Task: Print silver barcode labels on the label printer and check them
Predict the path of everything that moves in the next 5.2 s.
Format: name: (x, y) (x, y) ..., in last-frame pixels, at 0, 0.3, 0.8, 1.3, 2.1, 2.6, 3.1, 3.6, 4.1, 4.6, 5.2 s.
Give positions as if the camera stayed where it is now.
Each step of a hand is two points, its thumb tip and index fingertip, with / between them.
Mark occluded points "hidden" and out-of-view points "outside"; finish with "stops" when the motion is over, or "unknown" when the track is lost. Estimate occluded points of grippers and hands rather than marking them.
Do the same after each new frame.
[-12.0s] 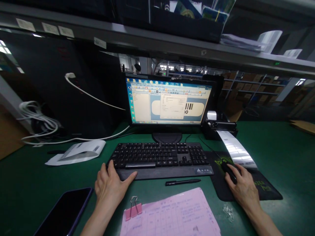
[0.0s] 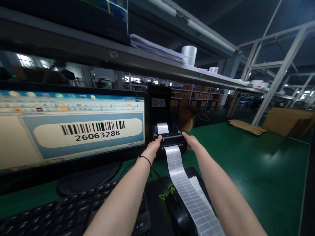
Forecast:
silver label strip: (190, 192) (190, 192) (190, 192) (190, 192) (190, 192) (190, 192) (190, 192) (201, 215) (206, 231) (205, 235) (185, 219)
right hand: (183, 135)/(183, 138) (183, 135)/(184, 138) (183, 135)/(184, 138) (183, 135)/(184, 138) (182, 135)/(185, 140) (183, 134)/(184, 139) (193, 146)/(194, 149) outside unknown

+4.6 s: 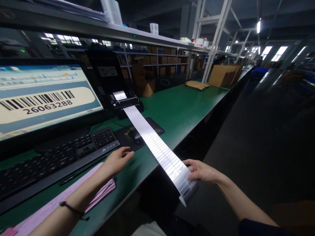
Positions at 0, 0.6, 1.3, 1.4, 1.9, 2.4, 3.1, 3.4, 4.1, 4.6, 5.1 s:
black printer print head assembly: (127, 102) (127, 102) (127, 102) (127, 102) (127, 102) (129, 108) (125, 99) (124, 95) (123, 98) stops
left hand: (135, 152)/(132, 149) (123, 151)/(121, 149) (112, 108)/(113, 112) (112, 106)/(114, 111) (113, 113)/(116, 119) (116, 111)/(116, 118) (111, 104)/(116, 104) (111, 94)/(113, 93) (121, 116)/(122, 120) (126, 116)/(129, 120) (123, 117)/(126, 120)
right hand: (189, 180)/(180, 167) (181, 165)/(177, 160) (133, 97)/(134, 99) (132, 96)/(133, 101) (140, 101)/(141, 110) (139, 104)/(142, 112) (135, 91)/(139, 100) (131, 85)/(135, 94) (133, 88)/(133, 90) (125, 86)/(125, 89) (132, 94)/(132, 96)

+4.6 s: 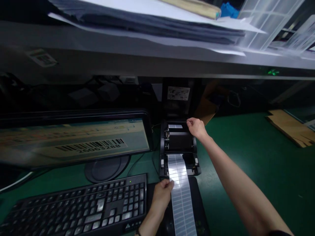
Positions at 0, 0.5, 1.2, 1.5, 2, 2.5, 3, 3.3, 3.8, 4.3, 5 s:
silver label strip: (181, 193) (180, 196) (179, 194) (181, 188) (183, 181) (184, 183) (183, 183) (184, 185) (183, 187) (187, 192) (184, 197)
silver label roll: (175, 127) (175, 127) (175, 127) (174, 126) (172, 126) (174, 127) (174, 127) (175, 125) (176, 122) (177, 120) (177, 120)
left hand: (174, 181)/(174, 187) (170, 185)/(171, 187) (172, 185)/(173, 192) (173, 185)/(174, 191) (172, 182)/(174, 188) (174, 187)/(173, 192) (173, 184)/(172, 190) (178, 188)/(176, 193) (179, 187)/(179, 188) (181, 191)/(181, 192) (182, 191)/(183, 189)
right hand: (188, 122)/(186, 123) (195, 146)/(192, 145) (184, 161)/(187, 164) (180, 128)/(181, 126) (171, 126)/(172, 125) (176, 125)/(177, 124) (176, 122)/(178, 122) unknown

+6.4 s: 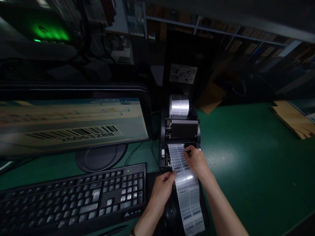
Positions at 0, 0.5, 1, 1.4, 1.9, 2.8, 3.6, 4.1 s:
silver label strip: (187, 187) (184, 186) (183, 188) (184, 188) (183, 188) (180, 191) (182, 190) (185, 194)
left hand: (178, 170)/(176, 182) (175, 169)/(173, 180) (175, 168)/(175, 177) (175, 168)/(174, 179) (176, 169)/(174, 180) (174, 170)/(171, 182) (173, 171)/(172, 184) (177, 175)/(179, 166)
right hand: (185, 153)/(184, 151) (185, 151)/(183, 150) (185, 150)/(184, 148) (189, 151)/(187, 148) (187, 151)/(187, 148) (185, 166)/(181, 158) (187, 167)/(188, 156) (188, 167)/(183, 157)

